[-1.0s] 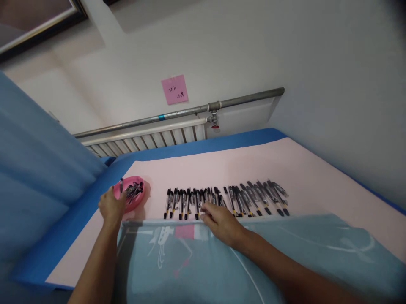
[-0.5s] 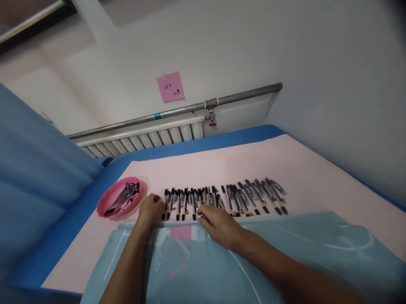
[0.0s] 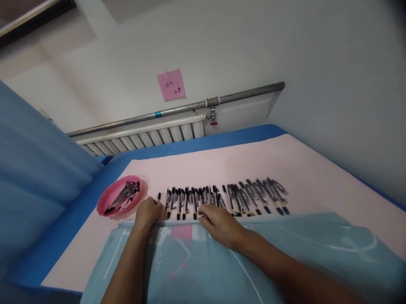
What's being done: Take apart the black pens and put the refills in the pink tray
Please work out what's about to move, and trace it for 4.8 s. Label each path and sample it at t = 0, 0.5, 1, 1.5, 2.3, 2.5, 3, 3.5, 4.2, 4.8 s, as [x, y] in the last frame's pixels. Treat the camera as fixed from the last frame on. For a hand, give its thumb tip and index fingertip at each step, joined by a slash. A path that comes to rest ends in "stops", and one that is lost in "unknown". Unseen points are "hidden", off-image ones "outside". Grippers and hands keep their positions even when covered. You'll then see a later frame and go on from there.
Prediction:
clear pen barrel with black ends: [157, 205] [204, 222] [206, 223] stops
thin black pen refill: hidden hidden hidden hidden [166, 201] [165, 200] [161, 201] [180, 179] [186, 181] [185, 182]
left hand: [159, 203]/[158, 204] [202, 211]/[202, 208] [135, 185]/[132, 192] unknown
right hand: [201, 216]/[202, 221] [203, 200]/[205, 211] [200, 204]/[206, 215] [199, 206]/[206, 217] [199, 208]/[207, 218] stops

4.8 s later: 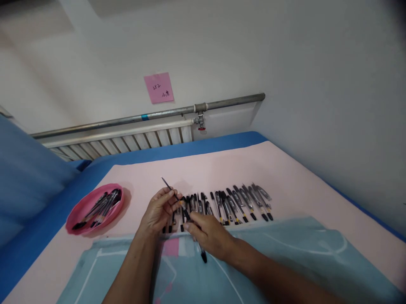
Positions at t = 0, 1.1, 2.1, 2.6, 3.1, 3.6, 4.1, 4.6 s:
thin black pen refill: [172, 191] [172, 193] [171, 193] [171, 193] [172, 193] [180, 191] stops
left hand: [174, 192]/[173, 189] [177, 194]/[174, 193] [176, 193]/[172, 193] [177, 194]/[172, 194] [178, 194]/[173, 194] [158, 188]/[160, 188] [151, 208]/[148, 210] [149, 216]/[148, 217]

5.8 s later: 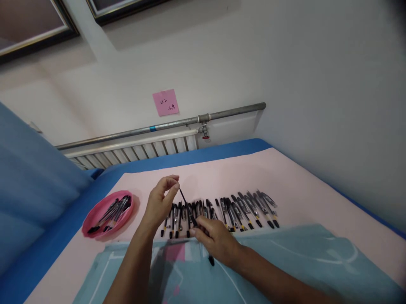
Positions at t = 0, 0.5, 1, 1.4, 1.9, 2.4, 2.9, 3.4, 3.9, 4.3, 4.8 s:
clear pen barrel with black ends: [202, 241] [203, 237] [206, 232] [206, 233] [206, 233] [207, 233] [208, 230] [207, 232] stops
small metal pen tip: [178, 181] [181, 191] [195, 201] [196, 203] [196, 203] [197, 204] hidden hidden hidden hidden hidden
left hand: [178, 186]/[178, 186] [185, 192]/[184, 192] [194, 195]/[194, 197] [195, 198]/[196, 199] [196, 199]/[196, 200] [198, 201]/[200, 203] [199, 202]/[200, 206] [198, 203]/[198, 207] [199, 204]/[200, 205] [199, 205]/[199, 209] [197, 204]/[199, 205]
right hand: [194, 229]/[204, 235] [195, 225]/[203, 232] [198, 221]/[203, 228] stops

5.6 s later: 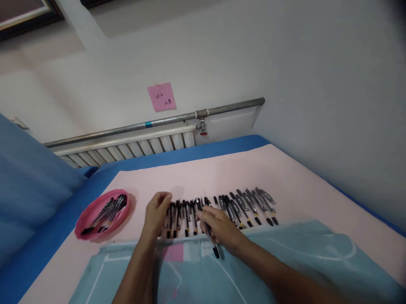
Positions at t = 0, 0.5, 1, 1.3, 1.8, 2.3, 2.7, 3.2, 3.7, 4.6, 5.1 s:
clear pen barrel with black ends: [209, 234] [210, 234] [203, 243] [203, 245] [198, 240] [196, 234] [194, 227] [103, 210] hidden hidden hidden
clear and black pen cap: hidden [151, 213] [176, 207] [179, 210] [182, 213] [185, 215] [185, 205] [108, 198] hidden hidden hidden
clear pen barrel with black ends: [165, 220] [165, 220] [165, 220] [165, 220] [165, 220] [165, 220] [165, 220] [165, 220] [165, 220] [123, 229] [107, 230]
left hand: [172, 197]/[173, 198] [155, 215]/[153, 214] [176, 207]/[176, 202] [181, 211]/[181, 207] [186, 215]/[181, 216] [189, 215]/[184, 217] [190, 214]/[187, 217] [112, 202]/[113, 202] [152, 211]/[152, 213] [150, 213]/[149, 215] [144, 207]/[143, 211]
right hand: [198, 212]/[201, 222] [198, 213]/[203, 222] [192, 231]/[202, 240] [192, 233]/[202, 239] [190, 237]/[197, 238] [193, 234]/[198, 242] [191, 230]/[196, 238] [192, 231]/[193, 238] [192, 233]/[193, 239] stops

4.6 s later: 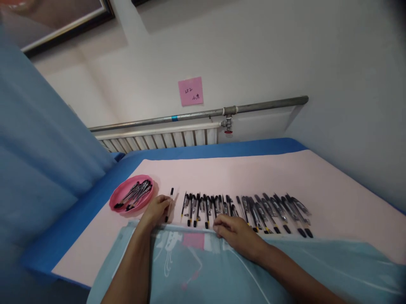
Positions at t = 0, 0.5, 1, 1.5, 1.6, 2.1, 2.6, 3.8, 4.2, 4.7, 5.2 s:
clear pen barrel with black ends: [169, 204] [167, 199] [208, 221] [202, 199] [203, 201] [203, 208] [199, 222] [200, 221] [199, 221] [200, 212] [201, 211]
thin black pen refill: [183, 205] [183, 205] [183, 205] [182, 204] [182, 204] [176, 196] [176, 182] [179, 181] [178, 182] [192, 178] hidden
left hand: [174, 199]/[172, 202] [170, 193]/[168, 196] [209, 210]/[207, 208] [180, 209]/[179, 209] [181, 210]/[179, 212] [178, 203]/[176, 206] [180, 186]/[179, 188] [185, 187]/[183, 191] [185, 187]/[183, 192] [181, 186]/[184, 190] [184, 200]/[183, 200]
right hand: [215, 227]/[216, 232] [216, 227]/[217, 233] [208, 218]/[209, 213] [199, 197]/[203, 202] [199, 199]/[204, 203] [199, 207]/[202, 211] [193, 218]/[194, 223] [193, 218]/[197, 224] [194, 216]/[198, 222] [195, 211]/[196, 215] [197, 210]/[199, 215]

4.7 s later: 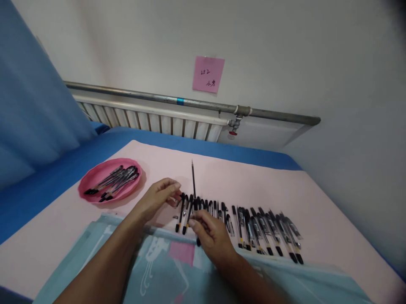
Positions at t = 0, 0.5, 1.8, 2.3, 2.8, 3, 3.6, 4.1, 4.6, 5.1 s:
clear pen barrel with black ends: [197, 222] [198, 222] [198, 225] [197, 228] [197, 229] [197, 229] [197, 231] [197, 228] [196, 234] [195, 234]
small metal pen tip: hidden hidden [177, 201] [180, 203] [181, 204] [180, 203] [181, 208] [186, 202] [189, 202] [191, 200]
left hand: [180, 187]/[180, 191] [176, 200]/[174, 200] [177, 203]/[176, 202] [179, 203]/[179, 199] [180, 205]/[179, 203] [179, 204]/[179, 201] [181, 208]/[182, 205] [187, 199]/[184, 200] [190, 200]/[188, 204] [191, 196]/[188, 203]
right hand: [191, 221]/[191, 224] [194, 221]/[194, 226] [191, 224]/[194, 231] [190, 227]/[194, 236] [191, 227]/[194, 236] [191, 227]/[194, 236] [190, 229]/[193, 236] [190, 225]/[196, 234] [189, 226]/[191, 236] [189, 223]/[194, 236]

